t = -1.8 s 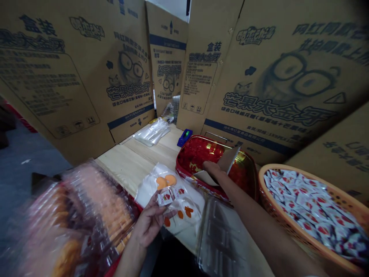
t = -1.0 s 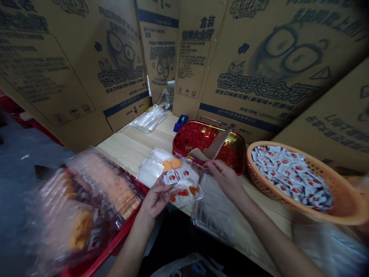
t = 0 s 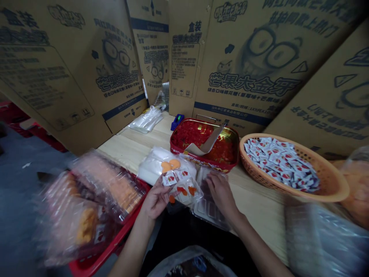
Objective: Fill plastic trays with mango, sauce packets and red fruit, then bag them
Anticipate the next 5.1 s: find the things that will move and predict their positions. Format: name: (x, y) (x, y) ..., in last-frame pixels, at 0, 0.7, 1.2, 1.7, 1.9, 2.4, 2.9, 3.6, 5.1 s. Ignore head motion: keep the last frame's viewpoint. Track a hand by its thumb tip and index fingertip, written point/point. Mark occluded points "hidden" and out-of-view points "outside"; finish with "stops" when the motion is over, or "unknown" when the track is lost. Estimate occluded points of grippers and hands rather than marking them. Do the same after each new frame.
clear plastic compartment tray: (179, 182) (180, 185) (178, 185) (178, 185) (182, 187) (189, 197) (196, 199) (234, 209) hidden
clear plastic tray lid: (212, 196) (212, 196) (212, 196) (232, 201) (232, 199) (194, 191) (195, 199) (256, 215) hidden
clear plastic bag: hidden hidden hidden hidden hidden hidden hidden (170, 172) (186, 185)
left hand: (170, 188)/(167, 171) (172, 191)/(169, 172) (170, 192)/(168, 174) (171, 193)/(169, 174) (173, 193)/(172, 177) (178, 192)/(179, 180) (186, 193)/(188, 181) (176, 167)/(177, 167) (196, 186)/(197, 189)
right hand: (206, 178)/(204, 173) (220, 175)/(225, 171) (225, 174)/(227, 172) (236, 172)/(234, 174) (231, 163)/(228, 171) (176, 157)/(181, 159) (199, 179)/(195, 179) (240, 192)/(233, 186) unknown

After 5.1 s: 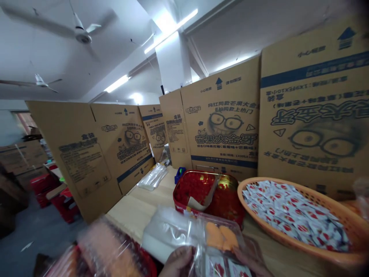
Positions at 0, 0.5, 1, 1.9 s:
clear plastic compartment tray: hidden hidden (236, 229) (227, 211)
clear plastic tray lid: hidden hidden (236, 228) (228, 211)
clear plastic bag: (183, 248) (184, 262) (194, 276) outside
left hand: (191, 248)/(197, 255) (184, 246)/(188, 256) (189, 273)/(185, 275) outside

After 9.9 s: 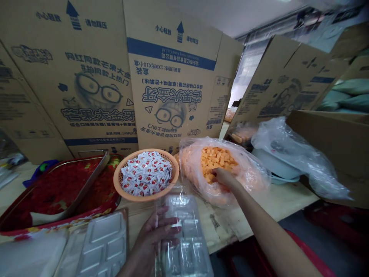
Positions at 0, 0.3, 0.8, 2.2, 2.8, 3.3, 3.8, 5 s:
clear plastic compartment tray: (172, 229) (174, 226) (173, 224) (173, 225) (161, 229) (150, 229) (141, 242) (93, 257)
orange mango slice: hidden (207, 168) (212, 165) (175, 175) (155, 197) (145, 199) (141, 206) (78, 230)
orange mango slice: hidden hidden hidden hidden hidden hidden (158, 207) (94, 220)
left hand: (170, 224)/(166, 209) (171, 221)/(168, 207) (167, 222)/(167, 208) (164, 218)/(162, 196) (155, 224)/(157, 204) (146, 226)/(151, 210) (133, 244)/(138, 212) outside/(78, 241)
right hand: (211, 169)/(214, 173) (213, 162)/(215, 163) (219, 159)/(221, 160) (182, 177)/(181, 177) (193, 174)/(186, 166) unknown

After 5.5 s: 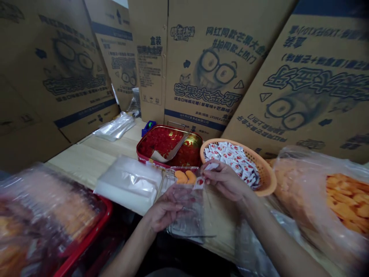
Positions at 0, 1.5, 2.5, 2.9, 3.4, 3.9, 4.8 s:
clear plastic compartment tray: (186, 200) (142, 189) (137, 182) (136, 178) (134, 181) stops
orange mango slice: (181, 177) (132, 175) (126, 169) (122, 169) (121, 169) (118, 169) (117, 168)
orange mango slice: (191, 177) (141, 172) (134, 166) (131, 166) (129, 166) (126, 165) (126, 164)
pair of white sauce packets: (206, 174) (141, 187) (137, 178) (135, 176) (133, 175) stops
red fruit pieces: hidden hidden (165, 168) (146, 181) (125, 194) (135, 190) (135, 190)
left hand: (182, 208)/(183, 186) (133, 205)/(131, 181) (132, 191)/(128, 174) (130, 191)/(125, 174) (125, 184)/(124, 171) (122, 184)/(121, 172) (121, 183)/(121, 171)

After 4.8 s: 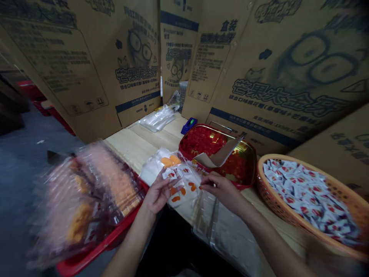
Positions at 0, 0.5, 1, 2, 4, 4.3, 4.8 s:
clear plastic compartment tray: (178, 179) (174, 174) (173, 177) (183, 194) (207, 219) (221, 225) (220, 224)
orange mango slice: (166, 162) (164, 158) (162, 161) (174, 174) (199, 191) (213, 198) (213, 197)
orange mango slice: (175, 160) (172, 156) (171, 159) (183, 173) (210, 193) (224, 201) (224, 199)
pair of white sauce packets: (178, 173) (174, 169) (173, 172) (184, 188) (208, 212) (221, 221) (220, 220)
red fruit pieces: (182, 190) (179, 186) (177, 190) (187, 209) (210, 239) (224, 247) (223, 246)
left hand: (170, 179)/(167, 166) (167, 174)/(164, 163) (166, 177)/(162, 164) (176, 195)/(174, 178) (198, 216)/(196, 195) (214, 224)/(211, 201) (212, 222)/(208, 200)

